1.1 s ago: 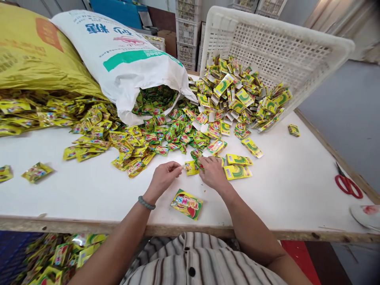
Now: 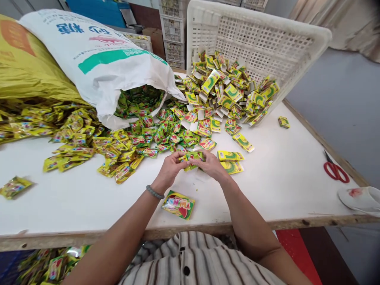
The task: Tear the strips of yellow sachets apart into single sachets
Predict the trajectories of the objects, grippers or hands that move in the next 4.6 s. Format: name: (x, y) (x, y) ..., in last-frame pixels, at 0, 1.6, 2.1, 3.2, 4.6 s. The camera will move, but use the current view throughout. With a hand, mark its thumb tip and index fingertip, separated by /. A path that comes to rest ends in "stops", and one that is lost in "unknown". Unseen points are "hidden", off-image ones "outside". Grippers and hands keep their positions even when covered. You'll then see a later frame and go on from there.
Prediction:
green candy sachet: (197, 156) hidden (201, 156) (188, 159) hidden
left hand: (194, 163)/(188, 157) (190, 171)/(184, 168) (188, 168)/(185, 163) (189, 172)/(188, 162) (183, 164)/(175, 157)

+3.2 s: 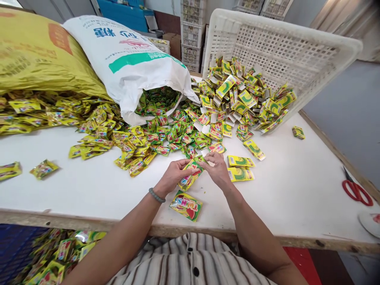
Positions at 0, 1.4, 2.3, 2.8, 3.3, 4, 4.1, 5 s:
yellow-green Twins candy box: (189, 177) (188, 174) (184, 176) (189, 212) stops
yellow-green Twins candy box: (217, 149) (217, 149) (217, 149) (217, 146) (166, 150) (74, 166) (68, 167) (178, 165)
yellow candy sachet: hidden hidden hidden hidden hidden (131, 170) (129, 168) (206, 164)
left hand: (200, 173)/(199, 164) (194, 165)/(187, 157) (190, 162)/(185, 156) (194, 169)/(192, 170) (175, 152)/(172, 150) (79, 151)/(72, 153) (76, 154)/(68, 154) (187, 158)/(182, 155)
right hand: (198, 159)/(200, 164) (196, 162)/(196, 162) (194, 165)/(189, 165) (214, 160)/(208, 157) (186, 155)/(182, 149) (144, 172)/(133, 169) (139, 174)/(129, 172) (212, 165)/(203, 160)

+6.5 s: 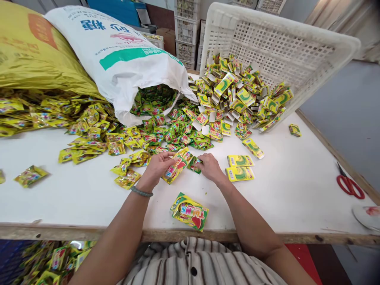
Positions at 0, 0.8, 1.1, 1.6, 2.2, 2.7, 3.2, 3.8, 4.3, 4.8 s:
yellow-green Twins candy box: (176, 166) (182, 175) (179, 177) (181, 174) (184, 173) (183, 174) (182, 164) (186, 167) (188, 169) (180, 170)
left hand: (182, 159)/(178, 156) (191, 167)/(188, 160) (191, 170)/(191, 166) (193, 168)/(191, 160) (196, 167)/(194, 159) (196, 168)/(194, 161) (190, 158)/(181, 148) (191, 158)/(183, 152) (193, 159)/(186, 154) (188, 158)/(183, 155)

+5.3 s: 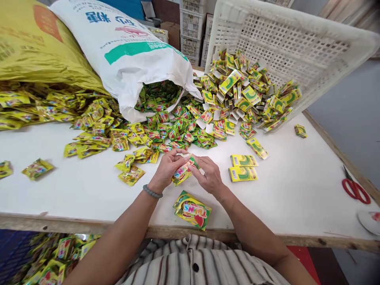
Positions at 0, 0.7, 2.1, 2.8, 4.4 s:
yellow-green Twins candy box: (185, 171) (192, 190) stops
yellow-green Twins candy box: (243, 173) (211, 176) (203, 176) (203, 176) (214, 169)
left hand: (192, 158)/(188, 155) (171, 153)/(168, 153) (195, 163)/(189, 153) (193, 161)/(188, 155) (217, 179)/(209, 164)
right hand: (191, 168)/(189, 156) (209, 168)/(210, 160) (194, 154)/(195, 155) (193, 160)/(196, 159) unknown

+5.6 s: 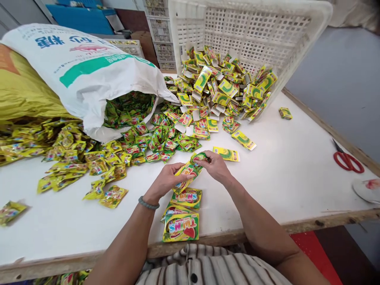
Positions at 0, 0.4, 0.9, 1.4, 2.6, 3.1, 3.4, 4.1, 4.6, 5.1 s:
yellow-green Twins candy box: (186, 176) (185, 177) (186, 176) (186, 176) (185, 169) (183, 171) (183, 175) (184, 178) (178, 179) (188, 197)
left hand: (194, 176)/(193, 172) (195, 174)/(194, 169) (195, 172)/(194, 167) (194, 171)/(192, 166) (189, 161)/(181, 153) (188, 164)/(183, 155) (188, 163)/(180, 156) (189, 168)/(182, 160) (182, 164)/(178, 159) (195, 204)/(196, 181)
right hand: (195, 160)/(198, 162) (194, 159)/(199, 158) (198, 158)/(202, 156) (195, 165)/(201, 164) (194, 159)/(196, 151) (189, 163)/(189, 163) (190, 164)/(189, 159) (191, 166)/(191, 166) (186, 171)/(182, 166) (205, 149)/(199, 153)

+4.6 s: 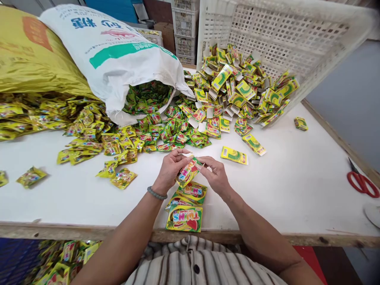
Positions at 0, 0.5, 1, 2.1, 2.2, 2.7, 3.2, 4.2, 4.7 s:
yellow-green Twins candy box: (192, 192) (192, 192) (190, 202) (150, 245) (112, 263) hidden hidden hidden hidden
yellow-green Twins candy box: (188, 172) (195, 191) (188, 193) (148, 232) (111, 251) hidden hidden hidden hidden
yellow-green Twins candy box: (234, 156) (234, 156) (234, 156) (234, 156) (234, 156) (234, 156) (234, 156) (206, 167) (137, 142)
yellow candy sachet: (31, 177) (31, 177) (31, 177) (31, 177) (31, 177) (31, 177) (64, 160) hidden hidden
left hand: (195, 158)/(189, 153) (201, 198)/(204, 177) (195, 199)/(187, 186) (145, 266)/(157, 216) outside/(128, 230) outside (71, 159)/(58, 153) (198, 182)/(200, 164) (143, 144)/(138, 138)
right hand: (197, 166)/(193, 160) (218, 148)/(210, 150) (212, 151)/(206, 154) (210, 156)/(207, 157) (211, 155)/(207, 157) (211, 157)/(210, 157) (206, 156)/(206, 154) (202, 172)/(199, 167) (189, 156)/(181, 150)

